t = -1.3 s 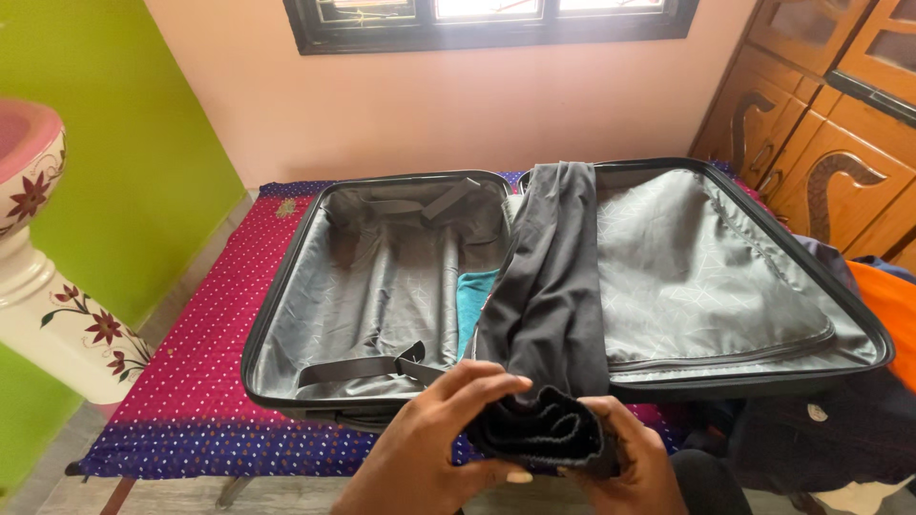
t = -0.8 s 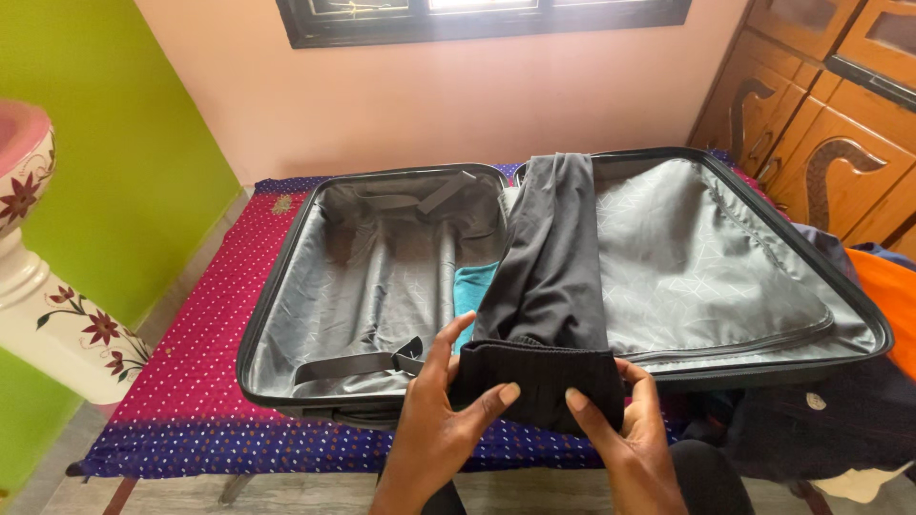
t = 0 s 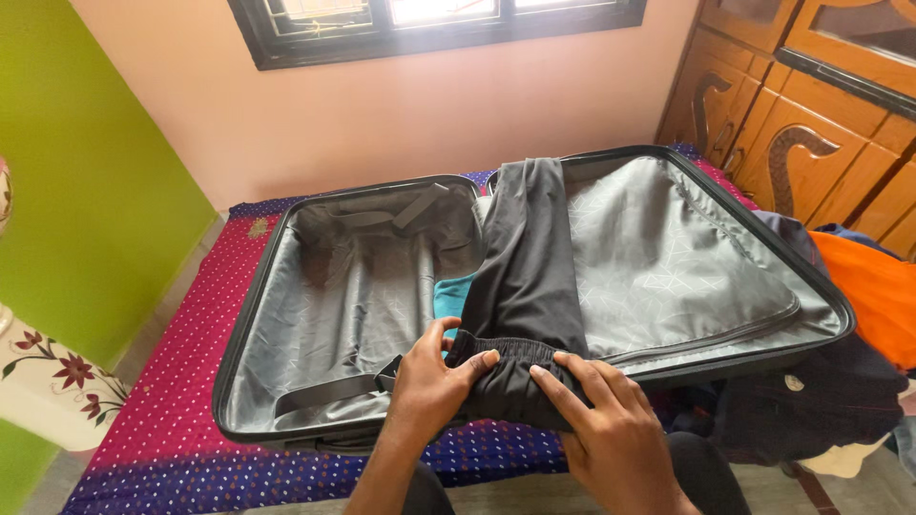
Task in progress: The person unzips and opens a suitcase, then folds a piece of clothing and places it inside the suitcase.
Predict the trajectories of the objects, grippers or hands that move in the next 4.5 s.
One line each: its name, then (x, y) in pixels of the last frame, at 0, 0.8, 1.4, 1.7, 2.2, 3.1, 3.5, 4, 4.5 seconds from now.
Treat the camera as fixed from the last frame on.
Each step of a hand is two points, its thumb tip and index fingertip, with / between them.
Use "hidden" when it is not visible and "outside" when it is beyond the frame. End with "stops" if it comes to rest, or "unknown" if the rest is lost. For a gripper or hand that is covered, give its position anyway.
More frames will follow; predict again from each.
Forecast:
black trousers: (524, 303) (528, 289) (539, 298) (539, 303) (526, 298) (556, 296) (562, 303) (524, 296) (519, 307)
left hand: (493, 355)/(455, 321) (484, 340)/(483, 299) (507, 309)/(498, 298) (488, 315)/(468, 306) (478, 318)/(457, 319) (519, 377)/(515, 317) (511, 374)/(487, 317) (435, 308)/(414, 276) (450, 302)/(426, 304)
right hand: (571, 429)/(539, 366) (587, 345)/(582, 312) (604, 303)/(603, 313) (606, 312)/(614, 307) (576, 372)/(588, 305) (621, 376)/(611, 321) (643, 395)/(638, 336) (592, 328)/(611, 276) (603, 322)/(598, 311)

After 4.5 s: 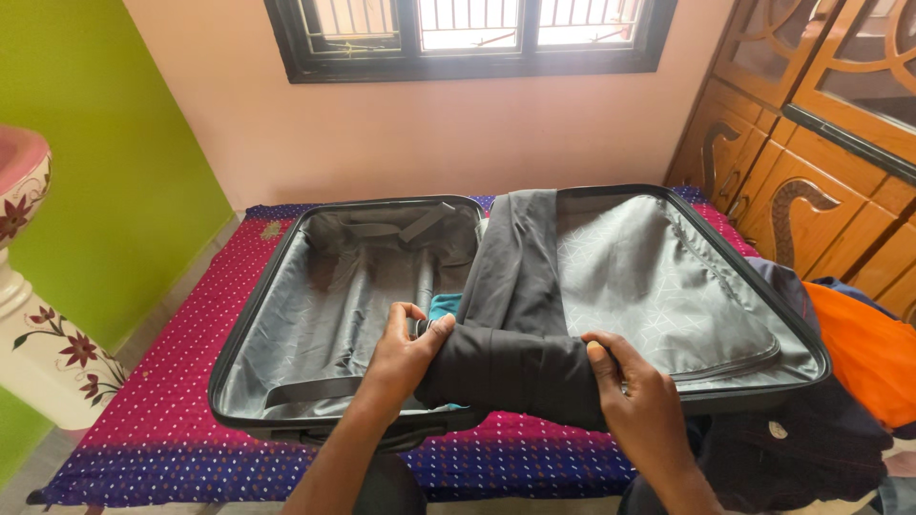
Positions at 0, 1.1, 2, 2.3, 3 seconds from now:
black trousers: (512, 329) (535, 318) (523, 318) stops
left hand: (447, 318)/(424, 318) (487, 381)/(463, 302) (452, 320)/(447, 300) (446, 323)/(437, 309) (447, 327)/(442, 304)
right hand: (592, 350)/(589, 339) (613, 377)/(607, 371) (585, 373)/(622, 311) (552, 405)/(562, 331) (579, 355)/(581, 327)

